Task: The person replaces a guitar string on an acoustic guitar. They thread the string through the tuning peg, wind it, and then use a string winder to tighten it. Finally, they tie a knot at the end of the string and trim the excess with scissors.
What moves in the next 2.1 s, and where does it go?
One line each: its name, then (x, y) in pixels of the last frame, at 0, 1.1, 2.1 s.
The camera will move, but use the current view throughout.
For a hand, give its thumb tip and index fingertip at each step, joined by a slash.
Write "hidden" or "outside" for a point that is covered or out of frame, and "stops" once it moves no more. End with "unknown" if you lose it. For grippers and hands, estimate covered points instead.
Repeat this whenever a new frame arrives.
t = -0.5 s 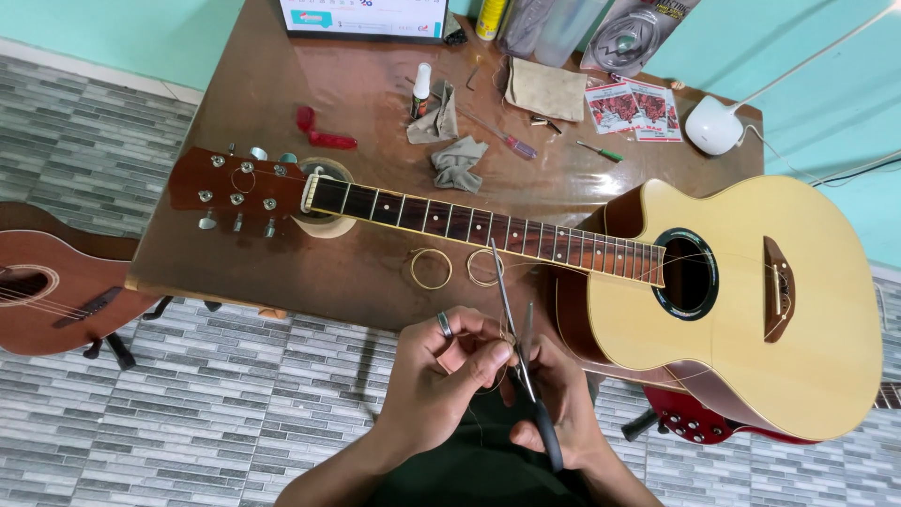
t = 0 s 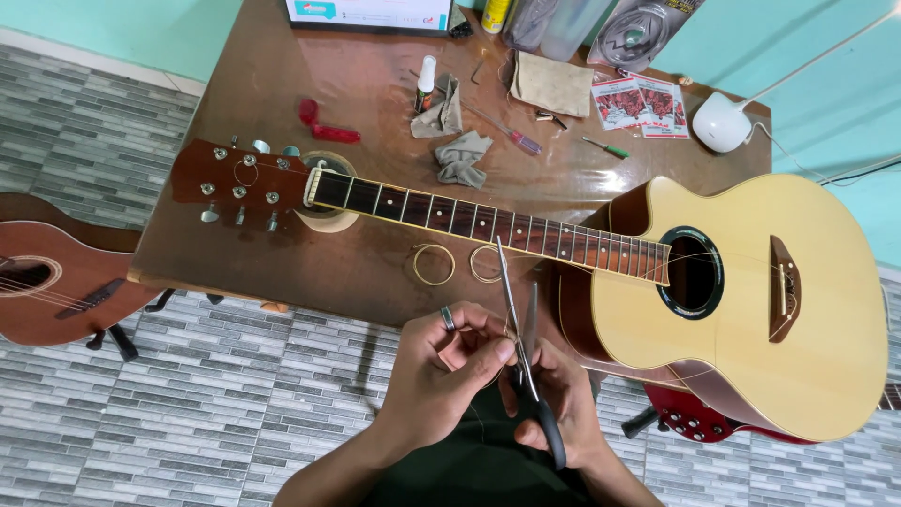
black-handled scissors: (524, 361) (565, 248) (352, 104)
thin guitar string: (501, 355) (462, 368) (371, 368)
left hand: (511, 346)/(509, 346) (468, 346)/(465, 346) (359, 352)/(366, 352)
right hand: (524, 437)/(514, 385) (531, 281)/(542, 272) (394, 114)/(388, 114)

